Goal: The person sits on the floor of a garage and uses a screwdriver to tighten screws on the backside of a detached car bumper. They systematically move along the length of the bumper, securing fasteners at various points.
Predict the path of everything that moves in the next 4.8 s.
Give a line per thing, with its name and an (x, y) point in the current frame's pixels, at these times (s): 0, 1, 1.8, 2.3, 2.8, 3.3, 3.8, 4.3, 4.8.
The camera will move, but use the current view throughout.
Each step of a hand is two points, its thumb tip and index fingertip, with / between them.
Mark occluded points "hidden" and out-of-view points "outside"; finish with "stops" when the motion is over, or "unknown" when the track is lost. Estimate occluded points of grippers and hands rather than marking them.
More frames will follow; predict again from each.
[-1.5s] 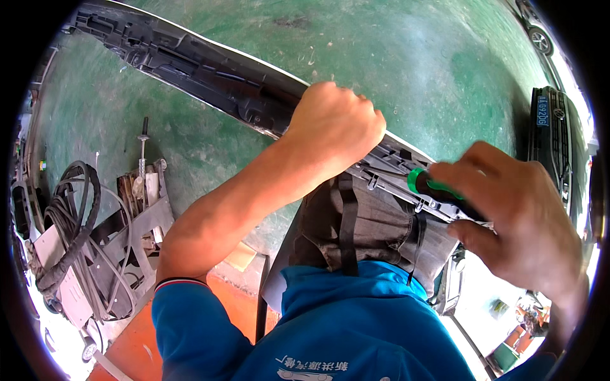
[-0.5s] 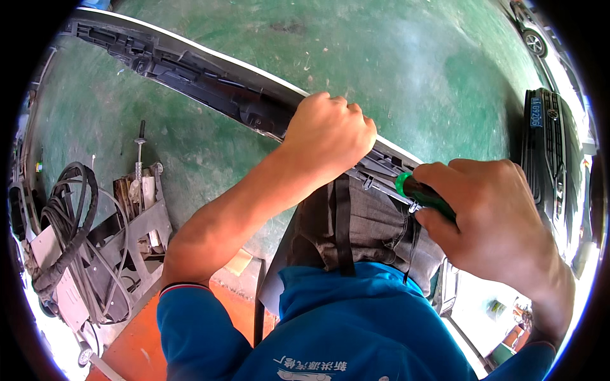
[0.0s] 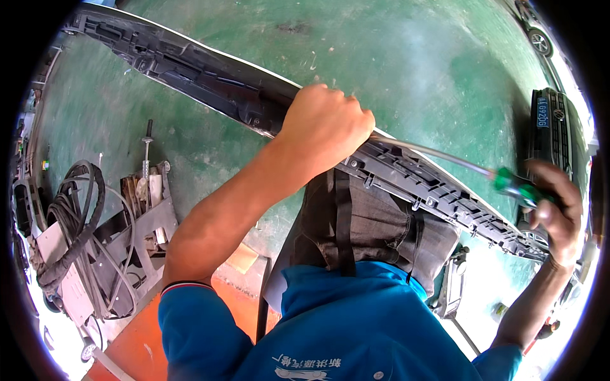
long black car bumper panel with white edge: (367, 157) (416, 173) (403, 180) (378, 180) (369, 176) stops
screwdriver with green and black handle: (496, 177) (463, 179) (444, 213) (454, 217) (459, 207) (457, 207) (458, 215) stops
small silver screw: hidden hidden hidden hidden hidden (265, 159) (251, 147) (255, 145) (251, 142)
left hand: (345, 130)/(341, 130) (345, 127)/(354, 103) (388, 231)/(402, 223) (369, 243)/(371, 241) (371, 237)/(372, 233) (250, 163)/(251, 154) (247, 158)/(241, 149) (248, 154)/(242, 146) (244, 149)/(237, 140)
right hand: (537, 205)/(531, 165) (466, 205)/(469, 189) (459, 212)/(469, 208) (464, 223)/(469, 209) (463, 215)/(468, 207) (460, 213)/(466, 207) (462, 215)/(470, 214) stops

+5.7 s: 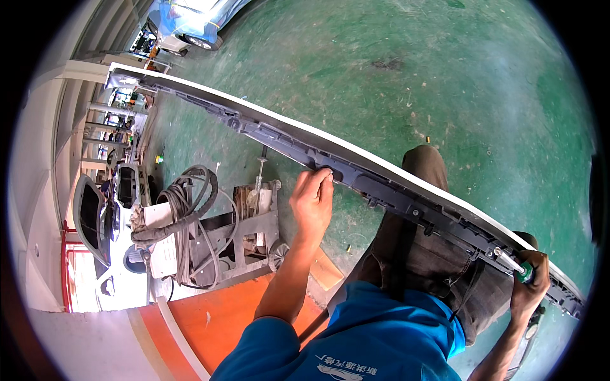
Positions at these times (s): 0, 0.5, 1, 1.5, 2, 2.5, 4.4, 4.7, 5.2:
long black car bumper panel with white edge: (436, 214) (436, 215) (436, 213) (421, 196) (398, 201) (390, 198) (392, 200) (392, 203) (398, 204)
screwdriver with green and black handle: (517, 267) (516, 264) (526, 258) (554, 257) (373, 183) (342, 158) (270, 168) (266, 171) (244, 177)
small silver screw: (332, 172) (330, 173) (330, 173) (330, 173) (330, 173) (328, 178) (318, 181) stops
left hand: (328, 178)/(327, 171) (319, 183)/(312, 177) (328, 155)/(320, 136) (337, 153)/(331, 135) (342, 158)/(333, 144) (342, 157)/(338, 148) (344, 161)/(337, 149) stops
right hand: (519, 264)/(526, 265) (521, 266)/(526, 261) (523, 267)/(528, 259) (541, 280)/(551, 260) (411, 210)/(393, 178) (365, 168)/(341, 138) (273, 177)/(264, 131) (268, 180)/(263, 131) (235, 189)/(246, 136)

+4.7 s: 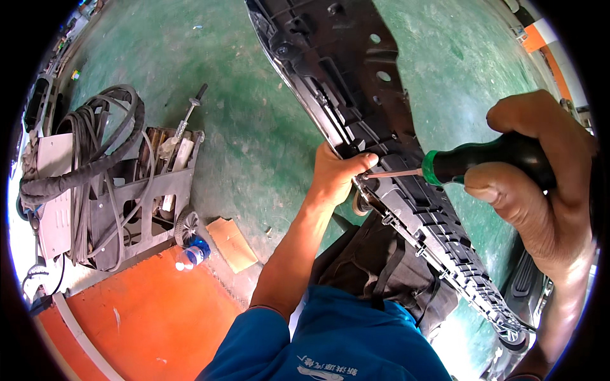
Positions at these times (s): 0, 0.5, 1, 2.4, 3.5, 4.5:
long black car bumper panel with white edge: (425, 224) (431, 227) (433, 227) (394, 236) (425, 236) (429, 235)
screwdriver with green and black handle: (432, 169) (443, 177) (438, 167) hidden (432, 176) (427, 188)
left hand: (373, 158)/(368, 139) (376, 157)/(373, 138) (377, 158)/(371, 139) (318, 122)/(323, 116) (365, 153)/(359, 130) (378, 163)/(375, 144)
right hand: (487, 210)/(494, 130) (498, 223)/(491, 122) (489, 180)/(497, 130) (332, 100)/(344, 61) (454, 197)/(483, 170) (465, 234)/(477, 209)

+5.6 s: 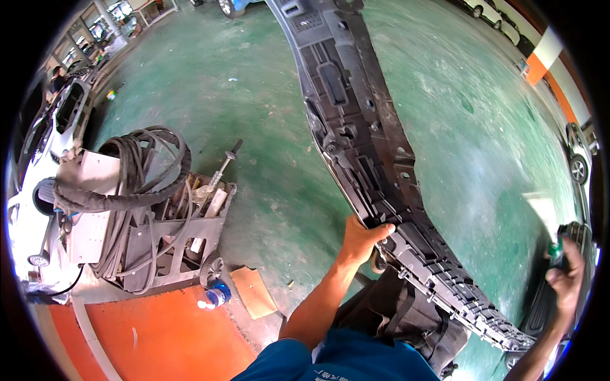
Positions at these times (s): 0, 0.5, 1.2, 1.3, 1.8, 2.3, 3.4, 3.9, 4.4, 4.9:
long black car bumper panel with white edge: (431, 267) (432, 275) (449, 289) (450, 291) (462, 314) (451, 317) (422, 301) (425, 303) (413, 287) (421, 285)
screwdriver with green and black handle: (553, 246) (501, 285) (494, 306) (493, 306) (483, 303) (477, 308) (493, 313) (487, 319) (490, 311) (494, 313)
left hand: (390, 225)/(388, 215) (360, 220)/(354, 192) (369, 213)/(360, 207) (430, 300)/(433, 295) (390, 323)/(396, 324) (393, 324)/(398, 321) (410, 338)/(410, 333) (422, 341)/(426, 341) (405, 322)/(413, 311) (284, 205)/(283, 188)
right hand: (543, 283)/(547, 252) (491, 302)/(491, 295) (481, 308)/(483, 308) (479, 309)/(483, 307) (476, 312)/(479, 311) (468, 317)/(474, 312) (475, 319)/(481, 313) (474, 320)/(481, 315) (478, 312)/(479, 310) (481, 318)/(486, 311)

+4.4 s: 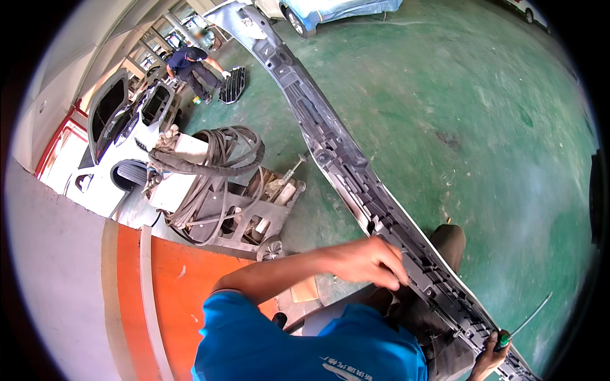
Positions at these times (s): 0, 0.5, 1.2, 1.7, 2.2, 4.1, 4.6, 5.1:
long black car bumper panel with white edge: (438, 291) (442, 286) (438, 288) (437, 289) (436, 289) (389, 233) (386, 239) (394, 240)
screwdriver with green and black handle: (509, 336) (510, 336) (509, 337) (508, 338) (508, 339) hidden (353, 119) (332, 117)
small silver screw: hidden (314, 156) (318, 159) (320, 159) (316, 160) (356, 163) stops
left hand: (392, 286)/(404, 281) (308, 166)/(310, 158) (317, 164)/(313, 157) (318, 165)/(316, 156) (315, 163)/(303, 144) (367, 172)/(366, 151) (365, 176)/(365, 152) (369, 176)/(372, 152)

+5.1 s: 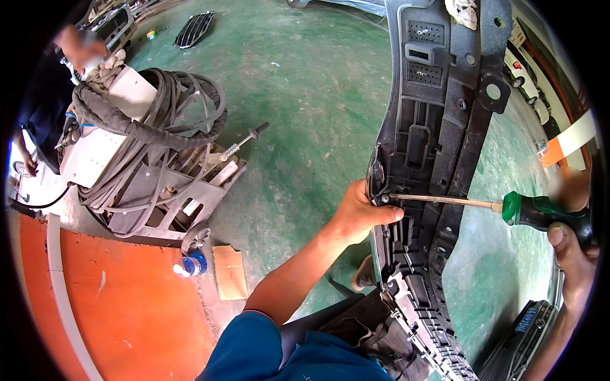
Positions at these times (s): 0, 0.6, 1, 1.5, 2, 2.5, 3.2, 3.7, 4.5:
screwdriver with green and black handle: (501, 207) (489, 199) (491, 200) (484, 201) (484, 187) (471, 169) (463, 169) (474, 185) (454, 194)
small silver screw: (385, 198) (374, 197) (376, 198) (372, 197) (380, 201) (375, 202) (375, 205) stops
left hand: (397, 218)/(403, 189) (391, 217)/(395, 189) (391, 217)/(396, 188) (387, 214)/(389, 192) (391, 215)/(392, 197) (391, 216)/(392, 197) (392, 220)/(390, 200) (394, 219)/(393, 200) (390, 226)/(396, 205)
right hand: (564, 232)/(576, 173) (548, 221)/(561, 181) (548, 228)/(560, 190) (544, 241)/(561, 213) (540, 200)/(549, 166) (534, 167)/(533, 128) (540, 163)/(531, 116) (540, 203)/(538, 154) (546, 223)/(545, 161)

